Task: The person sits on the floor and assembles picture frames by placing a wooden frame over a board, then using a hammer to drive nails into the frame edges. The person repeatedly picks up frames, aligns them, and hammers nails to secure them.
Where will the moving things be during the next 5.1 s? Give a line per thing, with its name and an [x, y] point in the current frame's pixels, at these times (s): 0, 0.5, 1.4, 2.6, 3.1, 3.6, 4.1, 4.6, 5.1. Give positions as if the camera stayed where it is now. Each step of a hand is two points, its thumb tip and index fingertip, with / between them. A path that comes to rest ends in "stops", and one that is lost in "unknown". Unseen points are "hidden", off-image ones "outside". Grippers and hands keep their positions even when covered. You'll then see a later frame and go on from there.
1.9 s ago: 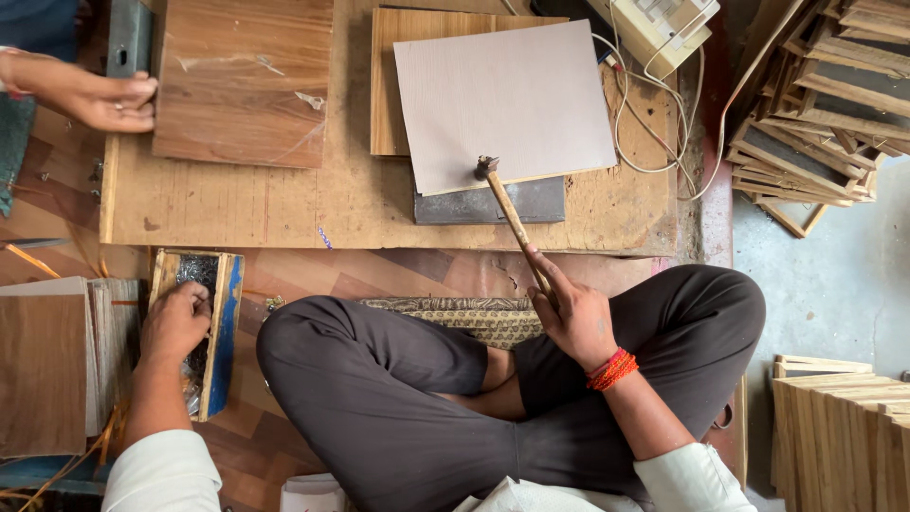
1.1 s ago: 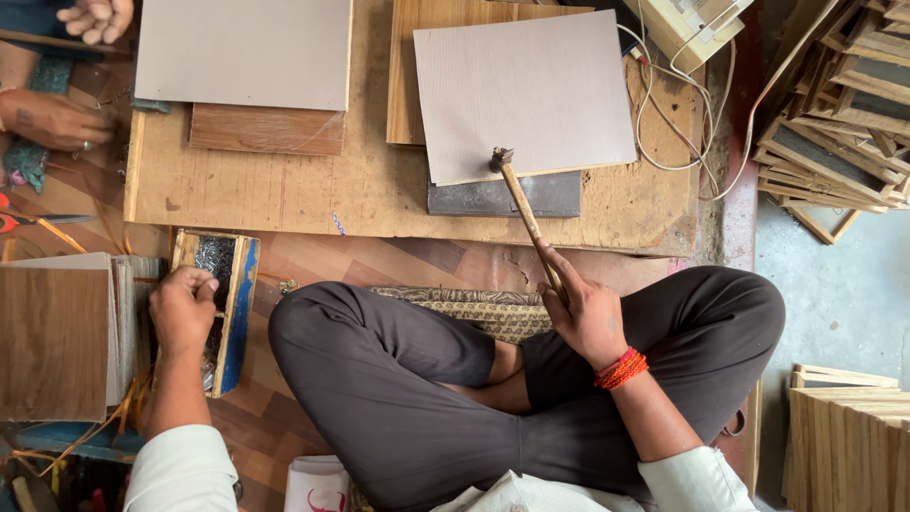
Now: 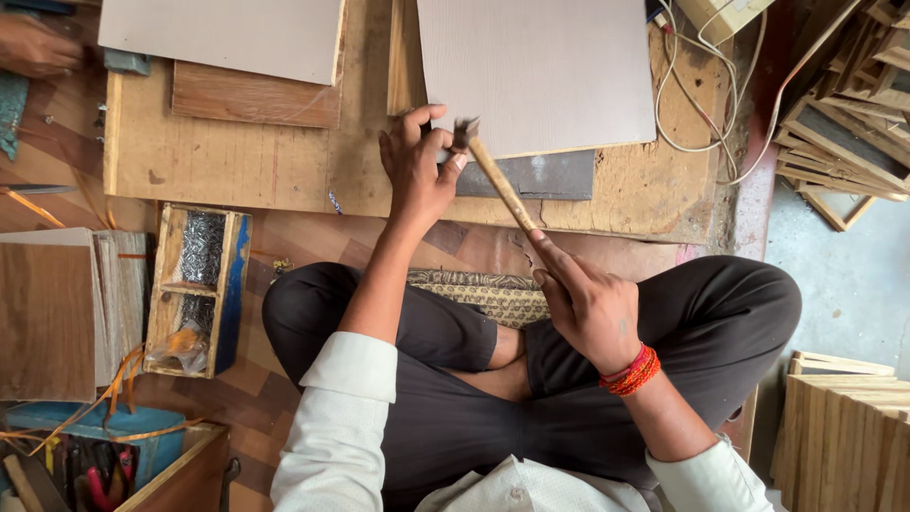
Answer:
wooden-handled hammer: [500, 185] [546, 189] [502, 198] [607, 187] [653, 170] [614, 188] [573, 208] [594, 185] [572, 203]
wooden frame with pale grey board: [537, 64] [536, 69] [528, 80] [507, 89] [507, 89] [507, 89] [533, 83] stops
left hand: [463, 159]/[456, 153] [446, 162]/[451, 144] [433, 158]/[437, 150] [404, 168]/[408, 146] [207, 274]/[210, 260] [224, 208]/[217, 213] [514, 151]/[508, 150] [518, 157]/[509, 155] [491, 153]/[510, 115]
right hand: [538, 275]/[537, 231] [560, 285]/[576, 250] [533, 279]/[529, 245] [609, 278]/[628, 232] [653, 250]/[669, 201] [617, 274]/[635, 226] [588, 298]/[603, 252] [609, 291]/[623, 251] [608, 297]/[613, 251]

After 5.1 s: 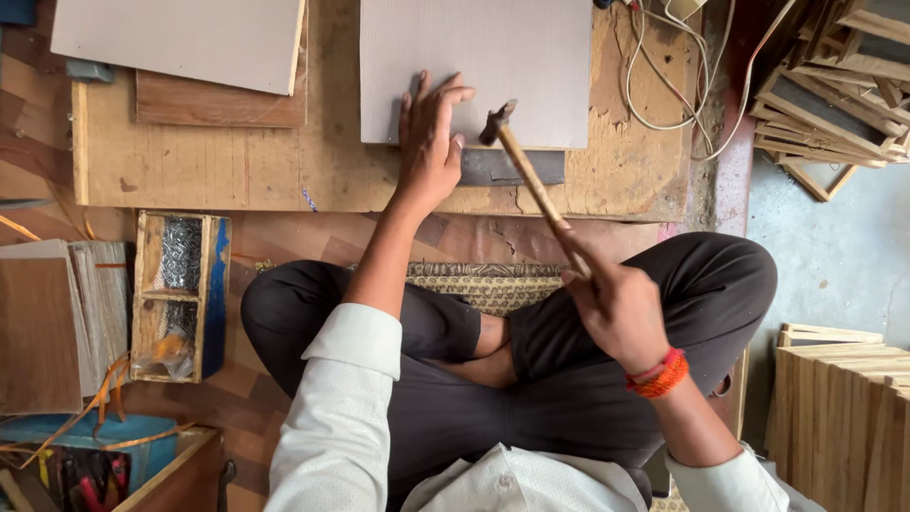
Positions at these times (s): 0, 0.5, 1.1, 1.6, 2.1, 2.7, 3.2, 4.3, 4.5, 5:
wooden-handled hammer: [530, 179] [549, 178] [639, 157] [607, 151] stops
wooden frame with pale grey board: [475, 60] [469, 70] [461, 69] [461, 72] [489, 80] [417, 65] [400, 65] [408, 62] [407, 62] [418, 49]
left hand: [455, 136]/[468, 96] [453, 135]/[462, 81] [387, 148]/[348, 127] [344, 126]/[364, 135] [445, 169]/[449, 161] [235, 209]/[226, 199] [187, 271]/[186, 259] [195, 217]/[184, 207] [337, 153]/[347, 144] [499, 132]/[495, 126]
right hand: [571, 271]/[572, 225] [570, 286]/[581, 253] [641, 211]/[650, 171] [571, 156]/[585, 121] [487, 236]/[504, 202] [504, 176]/[503, 158] [493, 167]/[492, 151] [501, 161]/[493, 140] [503, 160]/[493, 145] [555, 184]/[560, 149]

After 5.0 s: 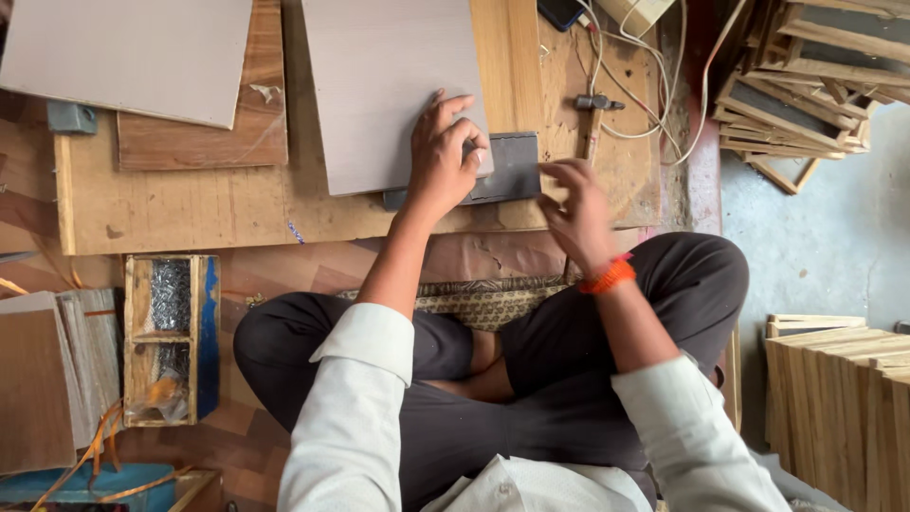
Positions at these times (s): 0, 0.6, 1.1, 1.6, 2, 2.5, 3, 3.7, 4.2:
wooden-handled hammer: [593, 142] [587, 164] [542, 192] [548, 186] [563, 172] [558, 196] [546, 207] [556, 233] [556, 233]
wooden frame with pale grey board: [395, 82] [397, 92] [403, 92] [403, 88] [402, 93] [404, 94] [403, 88] [398, 91] [407, 99]
left hand: [479, 152]/[475, 148] [481, 161]/[475, 156] [485, 158]/[480, 156] [485, 164]/[479, 159] [482, 177]/[477, 138] [481, 180]/[479, 119] [480, 181]/[476, 120] [216, 330]/[204, 318] [250, 391]/[238, 390]
right hand: [537, 198]/[538, 165] [584, 265]/[607, 211] [572, 290]/[575, 240] [582, 291]/[583, 242] [585, 288]/[596, 246] [571, 297]/[581, 263] [562, 306]/[565, 259] [546, 237]/[560, 201] [486, 176]/[503, 125]

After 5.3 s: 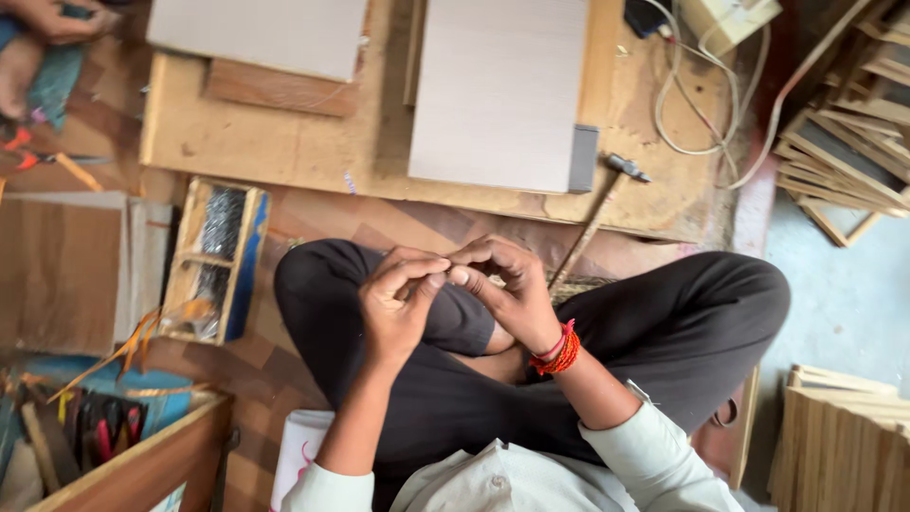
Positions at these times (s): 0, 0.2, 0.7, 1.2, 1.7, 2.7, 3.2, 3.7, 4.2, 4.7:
wooden frame with pale grey board: [498, 82] [498, 82] [497, 80] [513, 160] [492, 270] [468, 196] [481, 213] [486, 102] [480, 65] [489, 63]
small metal hanger hook: [449, 266] [484, 268] [543, 261] [656, 271] [561, 282] [464, 191] hidden hidden hidden hidden
left hand: [440, 277]/[439, 268] [482, 269]/[464, 265] [473, 179]/[480, 179] [486, 163]/[487, 150] [464, 265]/[471, 256] [466, 192]/[461, 192] [430, 217]/[433, 213] [214, 243]/[212, 231] [218, 236]/[214, 231] [220, 235]/[212, 236]
right hand: [455, 274]/[452, 260] [489, 280]/[489, 261] [545, 259]/[541, 259] [682, 270]/[716, 267] [573, 279]/[576, 282] [498, 202]/[478, 175] [512, 223]/[501, 152] [557, 137]/[551, 103] [521, 159]/[508, 144] [552, 238]/[566, 210]

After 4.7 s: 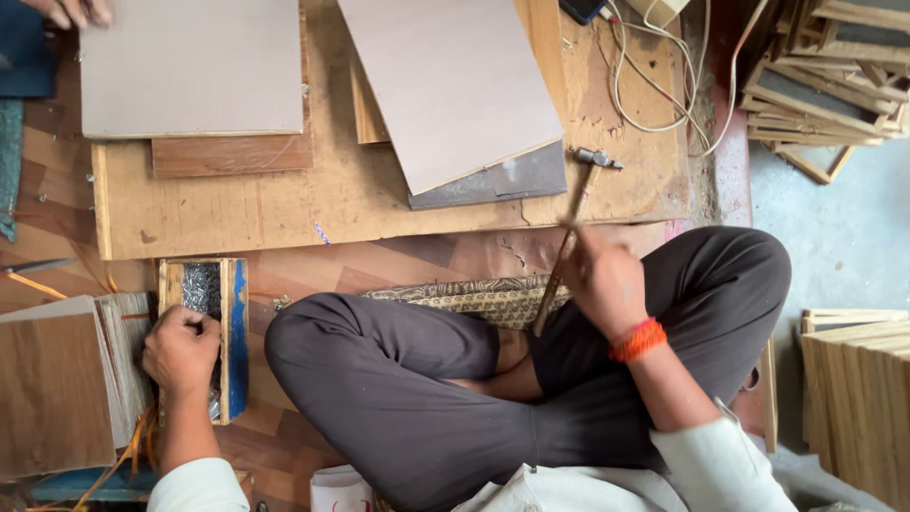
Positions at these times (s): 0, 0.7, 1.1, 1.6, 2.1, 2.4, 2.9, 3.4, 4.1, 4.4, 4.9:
wooden-handled hammer: [573, 220] [597, 219] [521, 236] [518, 244] [587, 200] [555, 195] [550, 197] [584, 207] [574, 200] [583, 213] [581, 217]
wooden frame with pale grey board: [451, 78] [451, 78] [456, 78] [455, 89] [456, 85] [462, 90] [461, 86] [465, 94] [465, 84] [462, 84] [455, 84]
left hand: [210, 316]/[202, 319] [331, 194]/[319, 189] [483, 136]/[482, 127] [480, 137]/[479, 130] [494, 159]/[488, 154] [494, 161]/[487, 156] [493, 161]/[489, 153] [481, 164]/[490, 111] [484, 165]/[484, 98] [483, 171]/[482, 122] [435, 216]/[434, 198]
right hand: [556, 253]/[564, 221] [596, 303]/[620, 249] [560, 302]/[550, 264] [561, 307]/[552, 267] [591, 294]/[611, 241] [583, 281]/[585, 241] [581, 282]/[585, 243] [585, 277]/[596, 244] [596, 286]/[601, 252] [599, 297]/[609, 247] [599, 216]/[605, 175]

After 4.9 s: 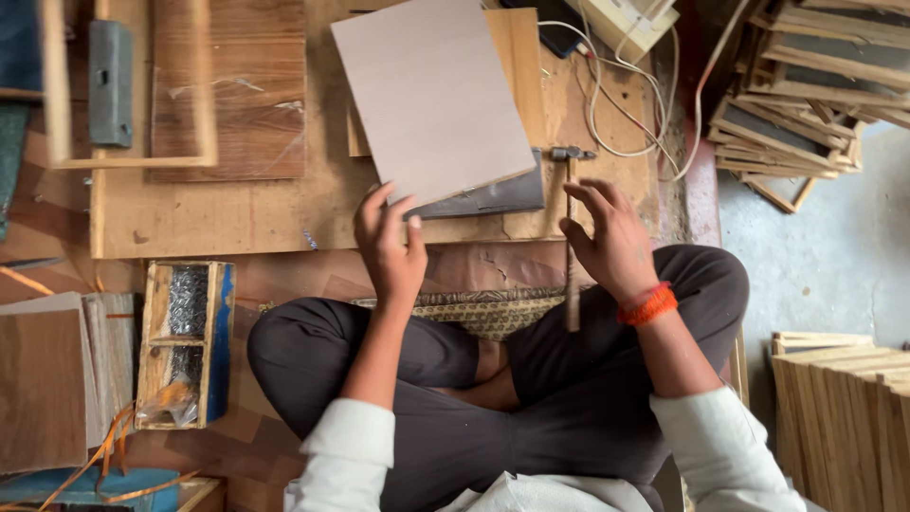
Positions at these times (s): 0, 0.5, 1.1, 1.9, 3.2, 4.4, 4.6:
wooden-handled hammer: [572, 225] [572, 225] [572, 225] [572, 225] [561, 211] [548, 216] [557, 211]
wooden frame with pale grey board: [434, 100] [428, 124] [429, 124] [395, 127] [411, 124] stops
left hand: [412, 220]/[411, 203] [355, 189]/[336, 169] [363, 188]/[339, 165] [196, 316]/[195, 303] [500, 180]/[493, 178] [483, 187]/[501, 160] [484, 189]/[500, 159]
right hand: [563, 223]/[569, 186] [476, 266]/[459, 228] [537, 156]/[534, 118] [535, 205]/[535, 176] [592, 297]/[592, 257] [588, 303]/[583, 269] [594, 314]/[601, 284]

